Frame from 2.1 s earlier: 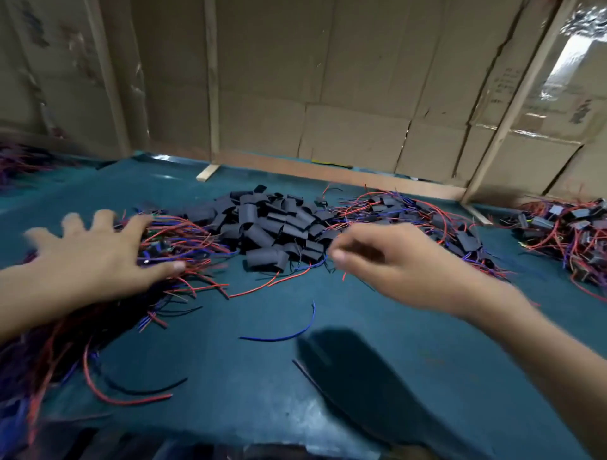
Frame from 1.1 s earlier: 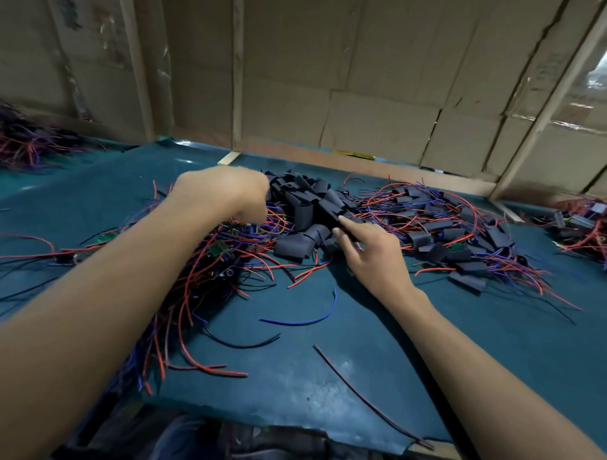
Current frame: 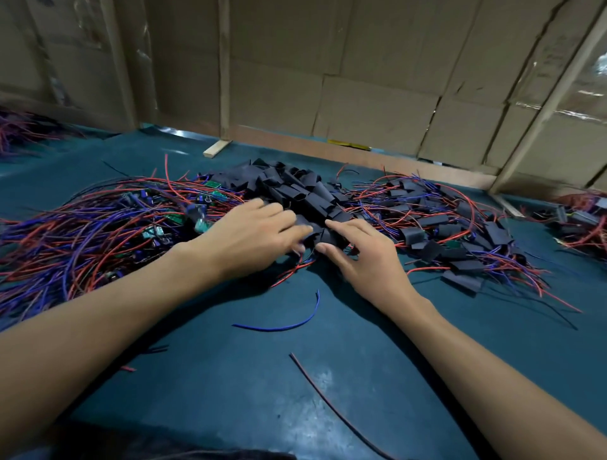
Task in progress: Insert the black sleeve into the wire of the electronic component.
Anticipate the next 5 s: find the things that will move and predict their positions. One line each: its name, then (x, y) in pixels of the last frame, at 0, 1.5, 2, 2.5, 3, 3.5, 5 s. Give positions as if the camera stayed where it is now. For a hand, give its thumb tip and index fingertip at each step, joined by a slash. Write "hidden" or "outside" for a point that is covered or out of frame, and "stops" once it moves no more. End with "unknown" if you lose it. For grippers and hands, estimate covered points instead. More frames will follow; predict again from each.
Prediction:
black sleeve: (334, 239) (342, 249) (340, 247) (377, 247) (353, 257) (351, 248) (357, 249)
small circuit board with wires: hidden (305, 247) (313, 252) (293, 243) (329, 244) (335, 240) (345, 245)
left hand: (301, 244)/(302, 222) (286, 241)/(308, 228) (313, 243)/(321, 236) (308, 256)/(312, 229) (327, 247)/(334, 226) (327, 247)/(332, 223) (334, 244)/(340, 238)
right hand: (322, 245)/(331, 221) (330, 254)/(336, 238) (328, 258)/(337, 233) (354, 242)/(357, 238) (340, 267)/(349, 242) (342, 260)/(353, 232) (345, 262)/(355, 229)

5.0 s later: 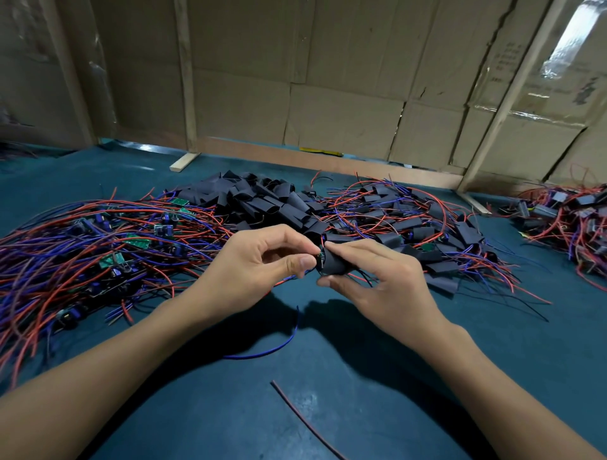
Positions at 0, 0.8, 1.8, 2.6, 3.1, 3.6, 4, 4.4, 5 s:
small circuit board with wires: hidden hidden (208, 201) (257, 236) (279, 221) (293, 268) (280, 268) (281, 258) (285, 270)
black sleeve: hidden hidden hidden hidden (311, 261) (319, 270) (329, 240) (329, 239) (319, 253)
left hand: (310, 259)/(316, 252) (314, 264)/(321, 263) (208, 199)/(211, 198) (270, 237)/(265, 229) (279, 214)/(269, 214) (286, 269)/(296, 252) (305, 280)/(275, 265) (313, 306)/(286, 249) (302, 262)/(295, 249)
right hand: (323, 276)/(331, 241) (322, 273)/(328, 247) (439, 211)/(445, 188) (345, 231)/(337, 216) (292, 259)/(303, 257) (294, 279)/(298, 274) (328, 246)/(327, 232) (336, 238)/(329, 223) (321, 256)/(310, 243)

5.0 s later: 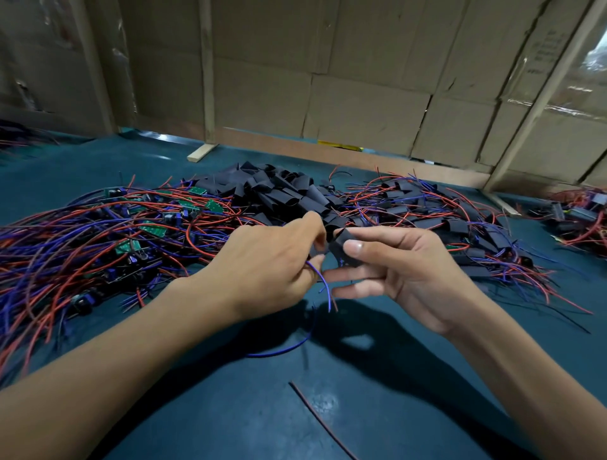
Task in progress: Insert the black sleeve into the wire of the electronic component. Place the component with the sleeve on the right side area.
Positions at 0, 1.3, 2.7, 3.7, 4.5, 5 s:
small circuit board with wires: (305, 264) (291, 228) (315, 233) (341, 254) (460, 197) hidden
black sleeve: (344, 247) (369, 231) (419, 215) (357, 255) (465, 197) hidden
small circuit board with wires: (266, 270) (266, 270) (266, 270) (266, 270) (266, 270) (284, 256)
left hand: (324, 256)/(317, 241) (308, 217)/(305, 222) (312, 241)/(309, 231) (336, 254)/(336, 244) (292, 235)/(298, 221) (292, 262)/(295, 246)
right hand: (347, 249)/(335, 235) (363, 242)/(359, 206) (419, 225)/(406, 207) (344, 270)/(346, 232) (447, 195)/(452, 176) (438, 211)/(428, 171)

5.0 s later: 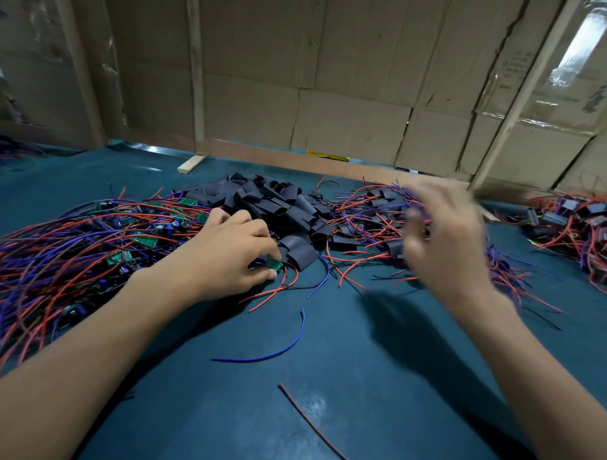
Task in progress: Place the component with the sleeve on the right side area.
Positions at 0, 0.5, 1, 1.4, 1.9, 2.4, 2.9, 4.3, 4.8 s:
small circuit board with wires: (273, 265) (294, 222) (279, 248) (286, 259) (293, 269) (313, 282) (283, 249) (276, 238) (271, 230)
black sleeve: hidden (313, 269) (334, 250) (326, 243) (359, 216) (362, 219) (346, 239) (341, 242) (343, 227)
left hand: (281, 270)/(284, 255) (275, 224)/(300, 199) (284, 247)/(286, 241) (281, 256)/(293, 245) (276, 278)/(300, 261) (334, 294)/(330, 279) (307, 236)/(312, 235) (304, 225)/(311, 220) (297, 219)/(305, 215)
right hand: (417, 219)/(407, 182) (308, 272)/(306, 252) (322, 261)/(324, 238) (320, 258)/(322, 225) (362, 201)/(339, 208) (366, 203)/(344, 208) (347, 252)/(336, 228) (333, 259)/(345, 229) (350, 235)/(352, 209)

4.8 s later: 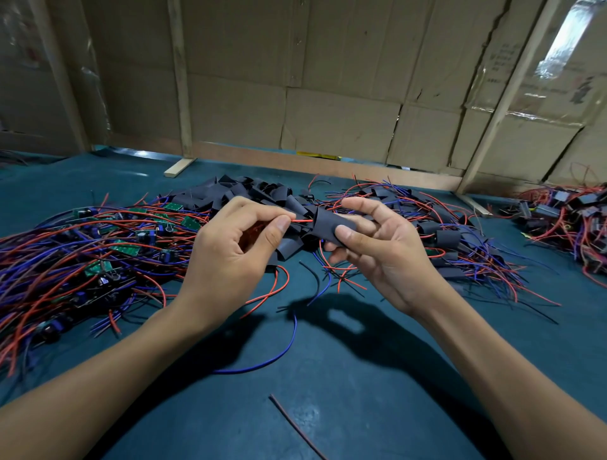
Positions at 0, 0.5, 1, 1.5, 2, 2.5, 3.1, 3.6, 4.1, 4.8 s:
small circuit board with wires: (256, 232) (264, 245) (267, 249) (276, 254) (288, 247) (279, 241) (291, 234) (310, 243) (308, 248) hidden
black sleeve: (332, 227) (318, 231) (322, 234) (318, 245) (372, 211) (360, 207) (364, 192) (369, 225) (323, 244) hidden
left hand: (284, 220)/(292, 215) (294, 233)/(301, 231) (303, 240)/(297, 234) (311, 264)/(286, 241) (283, 265)/(282, 226) (278, 247)/(281, 232) (289, 239)/(285, 227) (304, 244)/(305, 234) (302, 238)/(284, 250) (227, 225)/(203, 212)
right hand: (340, 234)/(341, 207) (330, 237)/(339, 225) (335, 231)/(326, 237) (324, 243)/(337, 240) (376, 207)/(391, 214) (365, 201)/(378, 192) (375, 196)/(376, 200) (339, 225)/(319, 224) (335, 204)/(332, 257) (412, 191)/(407, 208)

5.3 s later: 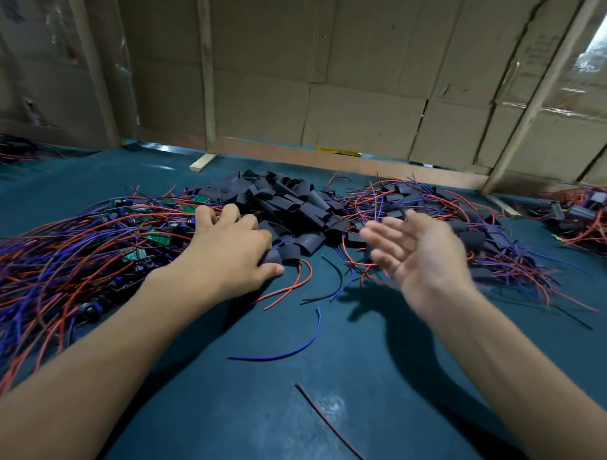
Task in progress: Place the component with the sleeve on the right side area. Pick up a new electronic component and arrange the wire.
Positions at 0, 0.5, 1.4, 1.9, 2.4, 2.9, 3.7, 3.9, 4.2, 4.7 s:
black sleeve: hidden (353, 219) (356, 225) (351, 224) (350, 229) (353, 226) (337, 232) (347, 226) (348, 240) (374, 220)
small circuit board with wires: hidden hidden hidden hidden (247, 201) (239, 169) (297, 226) (294, 220) (303, 219) (330, 212)
left hand: (287, 261)/(262, 249) (281, 218)/(287, 203) (282, 254)/(282, 248) (219, 227)/(208, 217) (262, 207)/(228, 200) (234, 170)/(236, 158) (290, 233)/(306, 213) (294, 235)/(311, 188) (299, 232)/(315, 193) (288, 245)/(287, 222)
right hand: (402, 214)/(378, 224) (358, 221)/(360, 214) (360, 229)/(359, 220) (361, 227)/(355, 225) (360, 231)/(353, 228) (361, 225)/(354, 222) (344, 238)/(334, 226) (357, 227)/(346, 220) (357, 212)/(333, 235) (379, 209)/(362, 211)

